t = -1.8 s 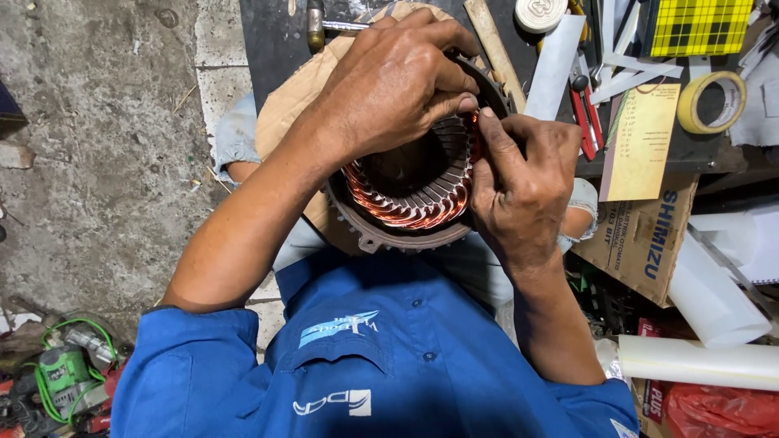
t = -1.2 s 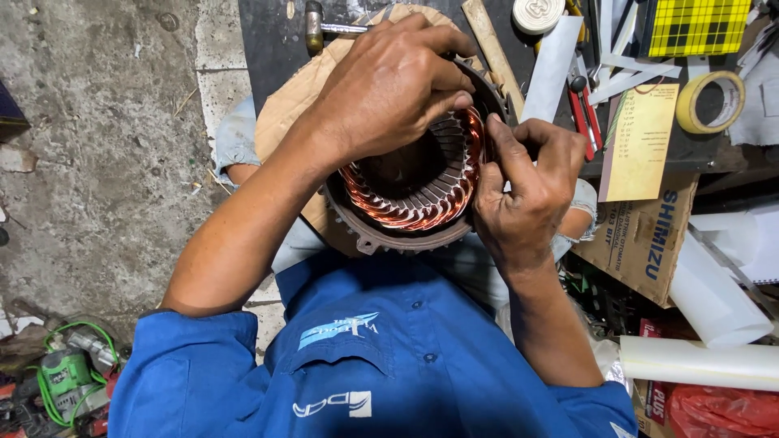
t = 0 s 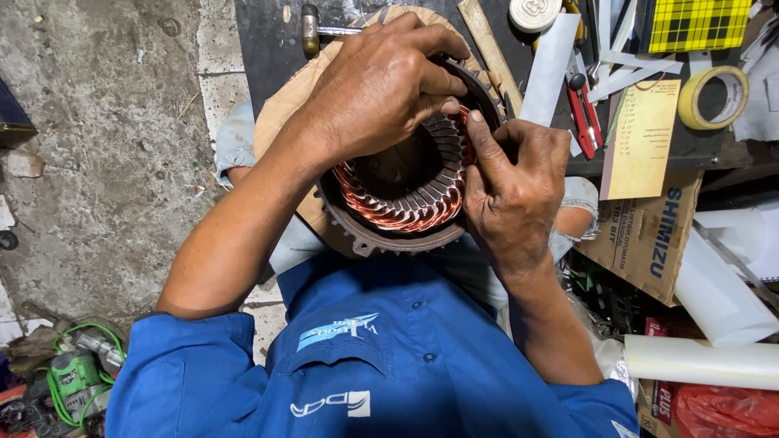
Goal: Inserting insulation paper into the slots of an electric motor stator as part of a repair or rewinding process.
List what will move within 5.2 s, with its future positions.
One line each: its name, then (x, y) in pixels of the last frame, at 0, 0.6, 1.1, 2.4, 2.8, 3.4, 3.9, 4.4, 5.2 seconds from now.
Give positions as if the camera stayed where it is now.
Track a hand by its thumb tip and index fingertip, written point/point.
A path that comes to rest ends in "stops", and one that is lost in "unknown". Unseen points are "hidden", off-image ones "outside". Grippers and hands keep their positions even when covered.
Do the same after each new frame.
left hand: (451, 104)/(453, 94) (461, 106)/(457, 98) (453, 107)/(449, 97) (457, 93)/(452, 93) (446, 34)/(430, 55) (444, 41)/(434, 54) (457, 109)/(451, 57) (459, 111)/(451, 61) (354, 87)/(371, 41)
right hand: (478, 155)/(468, 113) (476, 153)/(466, 113) (501, 164)/(490, 121) (489, 153)/(479, 120) (488, 153)/(476, 122) (489, 151)/(477, 120) (491, 153)/(477, 118) (489, 153)/(473, 117) (484, 197)/(508, 137)

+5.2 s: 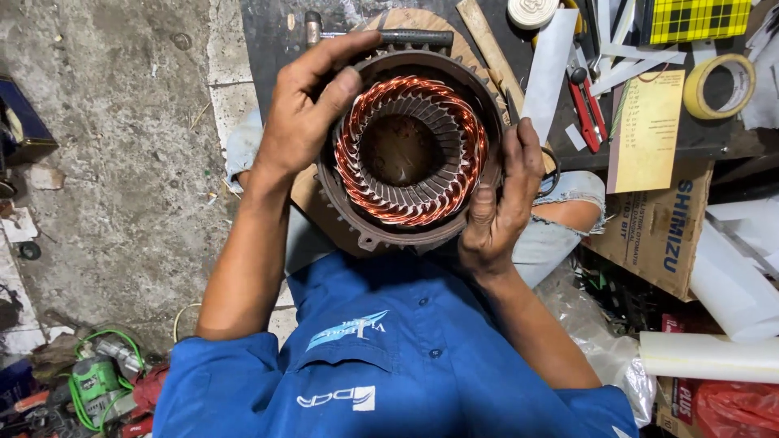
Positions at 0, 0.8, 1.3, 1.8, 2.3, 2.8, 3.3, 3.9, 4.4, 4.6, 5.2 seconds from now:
left hand: (359, 83)/(374, 39) (372, 89)/(387, 73) (393, 80)/(397, 74) (388, 79)/(398, 74) (391, 87)/(400, 78) (386, 85)/(402, 71) (394, 92)/(398, 69) (457, 168)/(476, 98) (452, 171)/(481, 121) (452, 167)/(483, 121) (434, 155)/(466, 127)
right hand: (488, 187)/(509, 129) (473, 186)/(483, 131) (435, 152)/(450, 101) (412, 122)/(421, 65) (411, 123)/(413, 68) (409, 122)/(402, 65) (427, 139)/(446, 84) (469, 201)/(499, 146) (466, 199)/(484, 149) (470, 200)/(490, 150) (467, 213)/(481, 163)

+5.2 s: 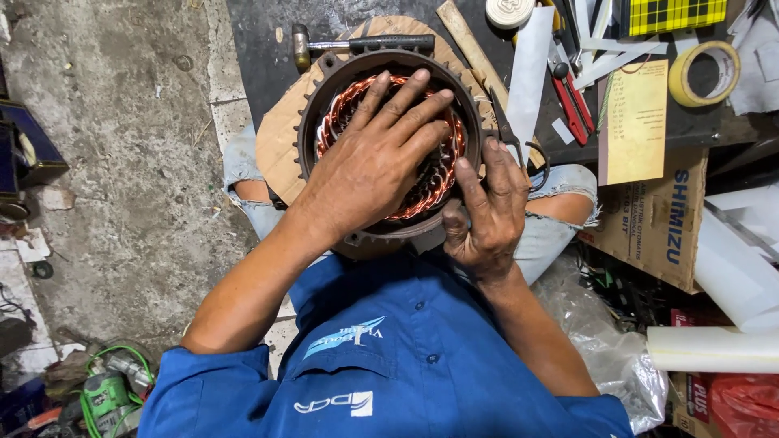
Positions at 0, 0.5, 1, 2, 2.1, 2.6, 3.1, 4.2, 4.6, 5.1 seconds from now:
motor stator with copper windings: (392, 145) (396, 143) (390, 144) (398, 145) (398, 145) (398, 145) (398, 145) (398, 145) (405, 159) (407, 163)
long white insulation paper strip: (528, 75) (528, 75) (530, 76) (532, 76) (535, 74) (537, 73) (547, 66) (485, 62) stops
left hand: (412, 154)/(440, 125) (416, 156)/(446, 126) (346, 107)/(345, 80) (472, 238)/(426, 162) (470, 239)/(429, 164) (471, 235)/(432, 162) (472, 235)/(432, 164) (467, 244)/(443, 180) (289, 77)/(333, 30) (321, 77)/(361, 59)
right hand: (446, 209)/(458, 159) (445, 209)/(454, 161) (451, 209)/(473, 155) (542, 123)/(563, 102) (538, 122)/(559, 102) (534, 117)/(555, 94) (558, 93)/(561, 84) (534, 108)/(550, 82) (504, 198)/(522, 134) (497, 198)/(524, 141)

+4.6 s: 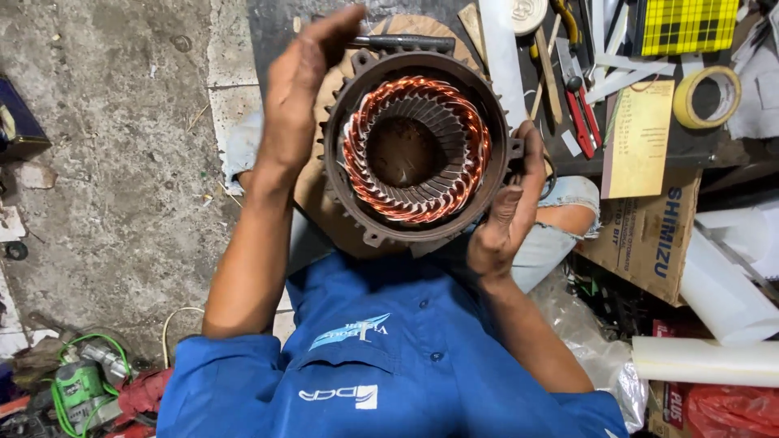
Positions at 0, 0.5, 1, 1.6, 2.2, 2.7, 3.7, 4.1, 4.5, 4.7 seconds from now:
left hand: (315, 56)/(357, 13) (342, 59)/(381, 45) (368, 138)/(360, 34) (370, 153)/(347, 40) (344, 94)/(357, 32) (353, 71)/(363, 44) (319, 96)/(310, 69) (333, 159)/(308, 128) (335, 174)/(319, 145) (391, 119)/(389, 89)
right hand: (513, 190)/(531, 130) (505, 190)/(533, 137) (499, 187)/(530, 133) (491, 180)/(529, 128) (490, 181)/(530, 127) (485, 184)/(526, 127) (497, 160)/(485, 96) (520, 87)/(469, 40) (504, 93)/(493, 63) (487, 124)/(484, 102)

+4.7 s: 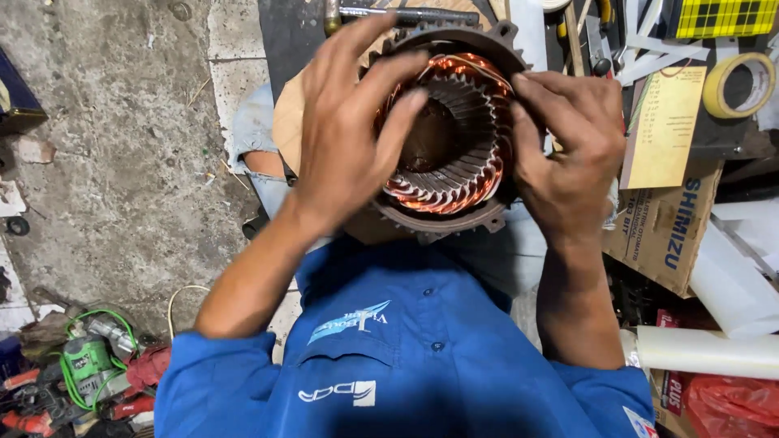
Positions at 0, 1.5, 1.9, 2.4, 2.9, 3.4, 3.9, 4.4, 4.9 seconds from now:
motor stator with copper windings: (438, 131) (430, 136) (428, 134) (430, 126) (433, 113) (435, 99) (436, 99) (433, 98) (432, 125)
left hand: (418, 95)/(418, 63) (392, 64)/(425, 52) (390, 64)/(426, 54) (392, 62)/(419, 60) (404, 49)/(427, 44) (419, 44)/(431, 42) (417, 47)/(434, 38) (415, 48)/(434, 37) (397, 53)/(431, 53)
right hand: (519, 104)/(518, 80) (491, 93)/(488, 78) (493, 94)/(488, 77) (499, 95)/(491, 69) (499, 84)/(494, 62) (495, 98)/(492, 72) (491, 104)/(488, 86) (493, 101)/(488, 78) (494, 94)/(488, 69)

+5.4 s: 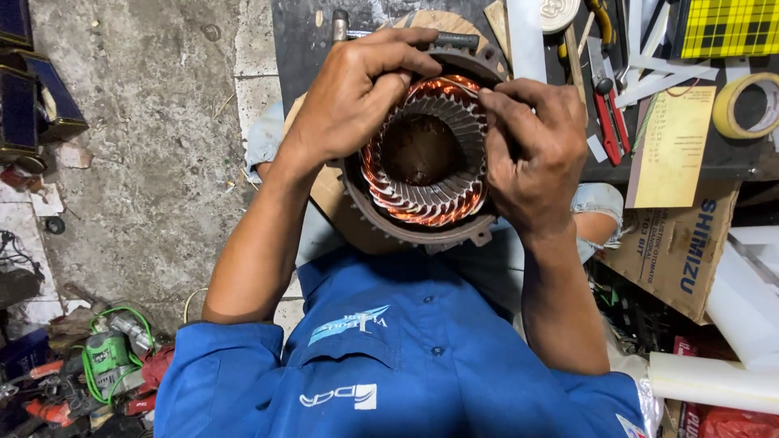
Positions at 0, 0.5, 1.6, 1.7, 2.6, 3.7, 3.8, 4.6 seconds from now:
long white insulation paper strip: (527, 45) (527, 45) (527, 45) (527, 45) (527, 103) (686, 102) (694, 92) (692, 66)
left hand: (393, 83)/(432, 69) (392, 82)/(434, 69) (432, 84)/(443, 62) (431, 78)/(443, 58) (440, 81)/(444, 60) (433, 87)/(440, 69) (435, 84)/(440, 71) (416, 85)/(429, 76)
right hand: (492, 107)/(483, 94) (490, 111)/(483, 95) (486, 106)/(480, 92) (495, 111)/(489, 90) (530, 163)/(554, 142) (681, 134)/(713, 121) (667, 122)/(686, 108) (626, 86)/(628, 77)

